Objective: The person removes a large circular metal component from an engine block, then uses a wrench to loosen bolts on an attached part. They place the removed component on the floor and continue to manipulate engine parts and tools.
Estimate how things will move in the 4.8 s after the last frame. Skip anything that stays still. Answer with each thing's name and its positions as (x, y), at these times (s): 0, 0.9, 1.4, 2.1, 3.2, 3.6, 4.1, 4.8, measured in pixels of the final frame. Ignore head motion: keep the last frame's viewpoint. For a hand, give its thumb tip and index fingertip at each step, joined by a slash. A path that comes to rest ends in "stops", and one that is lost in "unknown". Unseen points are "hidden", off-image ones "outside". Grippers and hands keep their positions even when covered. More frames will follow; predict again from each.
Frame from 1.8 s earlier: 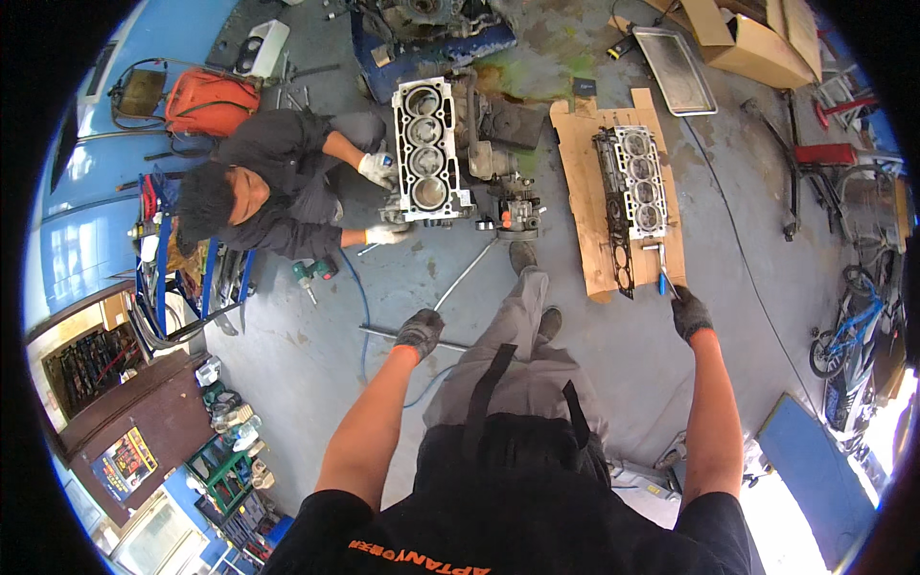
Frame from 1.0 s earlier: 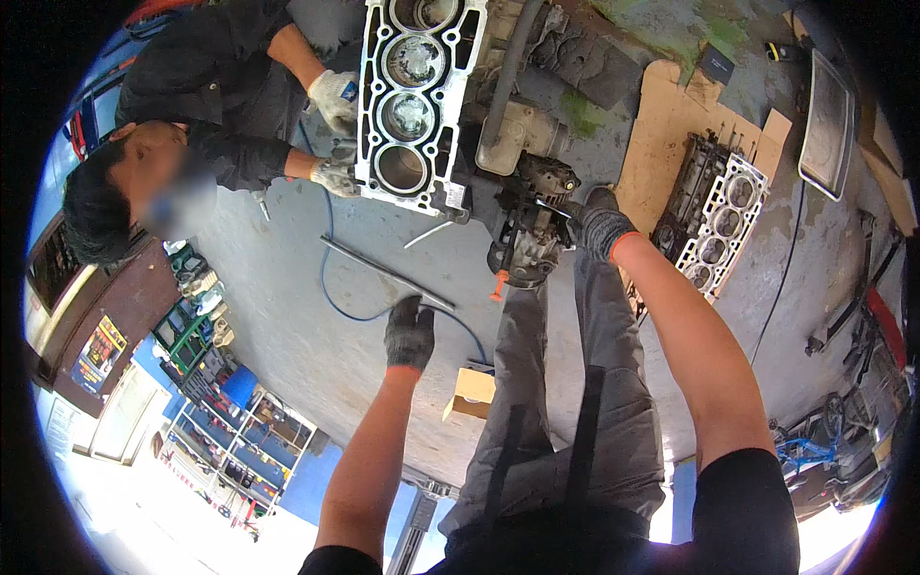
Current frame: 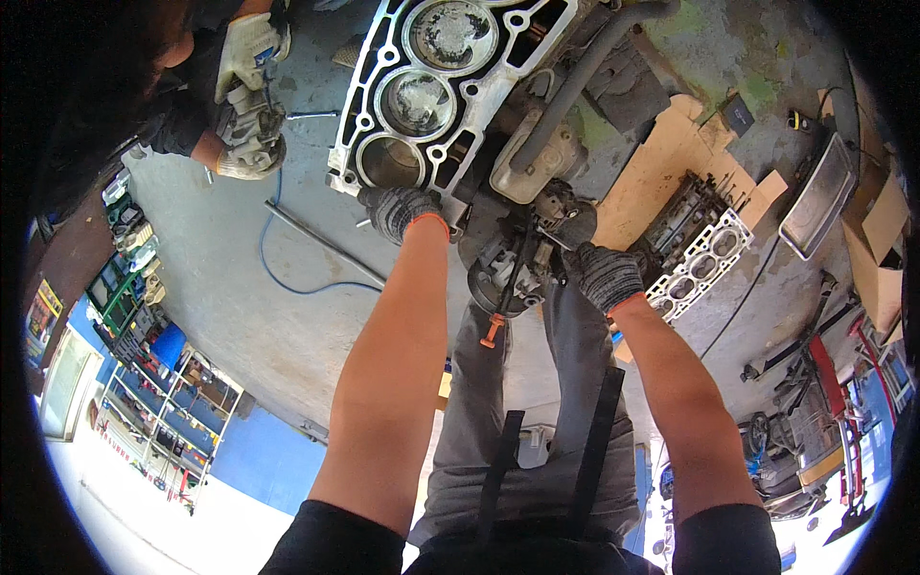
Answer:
silver ring wrench: (558, 243) (562, 246) (561, 242) (560, 253) (556, 250) (566, 240) (581, 243) (568, 237)
left hand: (405, 194)/(377, 197) (385, 195)/(379, 198) (386, 194)/(373, 197) (395, 197)/(377, 198) (394, 193)/(378, 196) (393, 192)/(375, 195) (383, 195)/(373, 198) (389, 191)/(372, 195)
right hand: (572, 260)/(586, 258) (577, 262)/(585, 258) (575, 249)/(580, 242) (576, 279)/(581, 272) (572, 285)/(568, 267) (591, 249)/(592, 236) (604, 276)/(593, 243) (536, 292)/(537, 289)

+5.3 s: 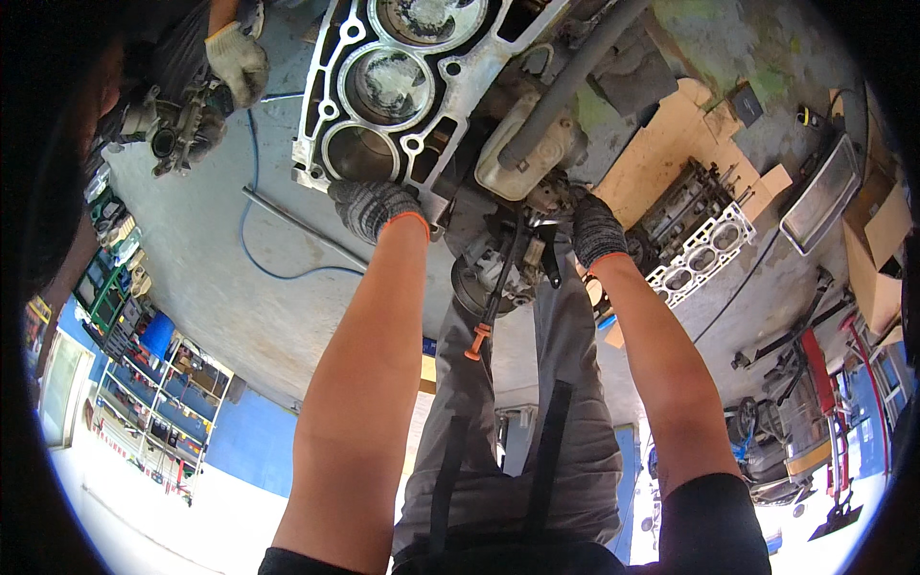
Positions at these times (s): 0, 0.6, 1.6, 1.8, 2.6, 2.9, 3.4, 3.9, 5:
silver ring wrench: (552, 221) (548, 243) (601, 219) (577, 249) (577, 246) (578, 245) (563, 238) hidden (589, 181)
left hand: (337, 185)/(353, 185) (367, 179)/(355, 183) (372, 169)/(368, 177) (391, 165)/(365, 175) (378, 163)/(372, 173) (381, 168)/(375, 173) (364, 178)/(345, 179) (342, 182)/(348, 182) (352, 171)/(336, 180)
right hand: (578, 213)/(580, 195) (560, 282)/(562, 269) (610, 255)/(614, 235) (594, 270)/(592, 245) (533, 263)/(541, 253) (594, 277)/(597, 242) (588, 281)/(588, 252) (534, 290)/(537, 279) (597, 211)/(599, 190)

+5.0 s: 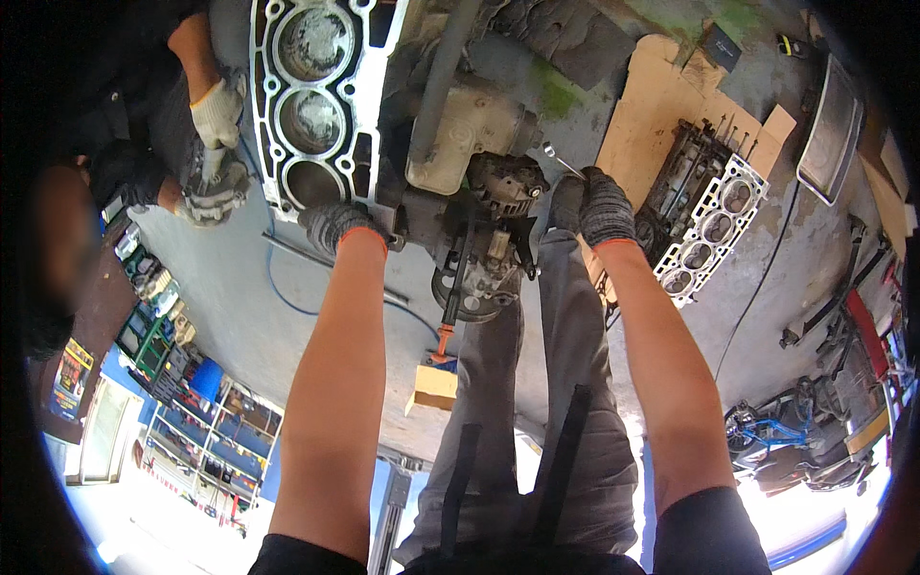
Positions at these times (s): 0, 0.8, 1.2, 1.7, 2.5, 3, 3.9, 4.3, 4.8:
silver ring wrench: (566, 165) (517, 218) (529, 214) (540, 211) (524, 229) (527, 215) (530, 199) (531, 211) (533, 230)
left hand: (330, 201)/(320, 212) (496, 190)/(501, 182) (509, 190)/(502, 176) (508, 182)/(510, 169) (486, 168)/(486, 161) (500, 184)/(496, 174) (498, 191)/(494, 187) (486, 188)/(477, 182) (473, 196)/(474, 189)
right hand: (581, 195)/(580, 173) (528, 242)/(524, 226) (488, 255)/(486, 235) (583, 231)/(577, 209) (553, 250)/(541, 226) (479, 252)/(473, 233) (563, 198)/(563, 186) (518, 259)/(511, 239) (571, 252)/(570, 243)

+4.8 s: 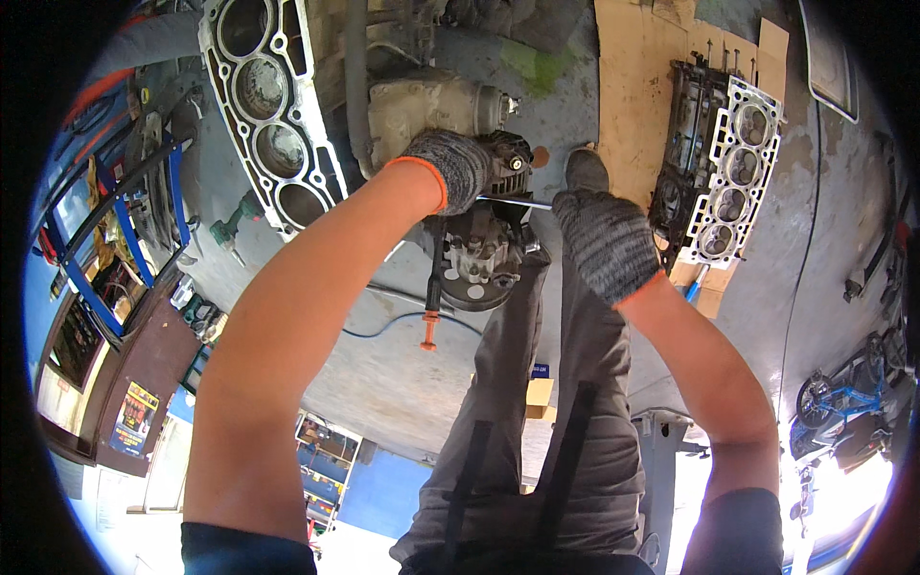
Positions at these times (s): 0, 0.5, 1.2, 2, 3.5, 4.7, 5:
silver ring wrench: (520, 203) (514, 170) (668, 272) (675, 275) (197, 300) (206, 364) (213, 394)
left hand: (457, 184)/(460, 177) (477, 189)/(505, 164) (448, 191)/(452, 185) (399, 340)/(405, 332) (303, 472)/(303, 465) (280, 426)/(285, 422) (286, 427)/(291, 424)
right hand: (566, 217)/(565, 208) (559, 168)/(557, 156) (654, 291)/(650, 284) (671, 304)/(666, 295) (192, 305)/(197, 290) (204, 367)/(204, 359) (213, 396)/(211, 390)

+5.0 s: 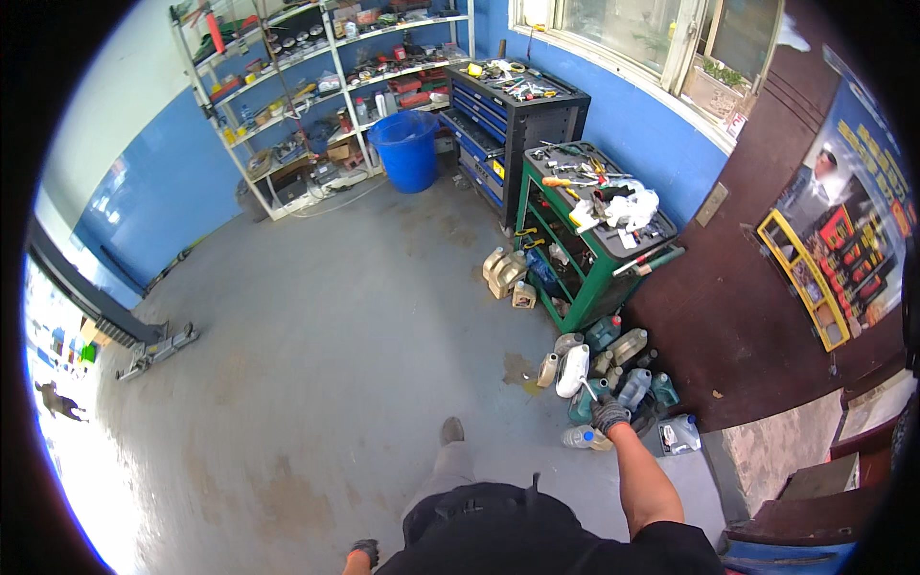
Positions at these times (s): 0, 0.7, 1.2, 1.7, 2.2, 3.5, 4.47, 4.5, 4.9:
silver ring wrench: (591, 392) (519, 279) (402, 125) (366, 138) hidden (409, 115) (403, 111) stops
blue tool drawer with socket set: (479, 95) (479, 95) (479, 95) (479, 95) (479, 116) (448, 118) (449, 135) stops
left hand: (379, 549)/(376, 548) (372, 244)/(372, 249) (409, 122)/(417, 127) (374, 130)/(375, 136) (352, 146)/(351, 152) (409, 114)/(413, 118) (405, 112)/(408, 115) stops
right hand: (591, 405)/(596, 404) (524, 282)/(527, 287) (410, 129)/(408, 125) (477, 139)/(477, 143) (514, 148)/(511, 154) (438, 130)/(434, 136) (467, 138)/(472, 141) stops

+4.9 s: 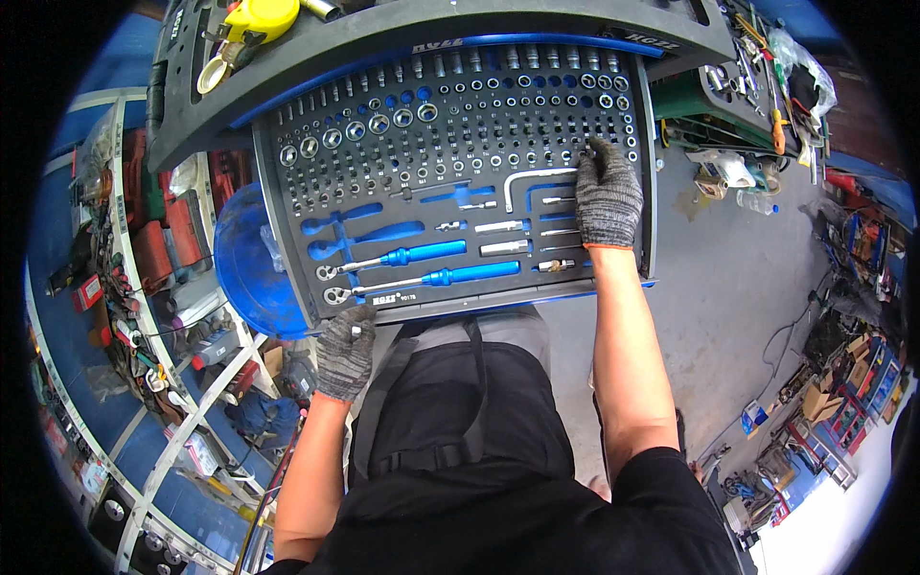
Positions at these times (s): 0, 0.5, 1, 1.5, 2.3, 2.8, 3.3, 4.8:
silver ring wrench: (355, 332) (363, 328) (371, 328) (379, 327) (378, 326) (378, 324) (384, 321) (338, 358)
left hand: (367, 324)/(369, 313) (370, 318)/(371, 307) (373, 319)/(374, 306) (377, 317)/(378, 302) (376, 317)/(378, 302) (375, 316)/(377, 301) (379, 315)/(378, 298) (352, 358)/(354, 350)
right hand: (587, 161)/(595, 141) (562, 194)/(566, 182) (447, 237)/(444, 220) (398, 247)/(393, 214) (433, 212)/(429, 189) (444, 164)/(451, 139) (437, 157)/(434, 140) (430, 155)/(436, 140)

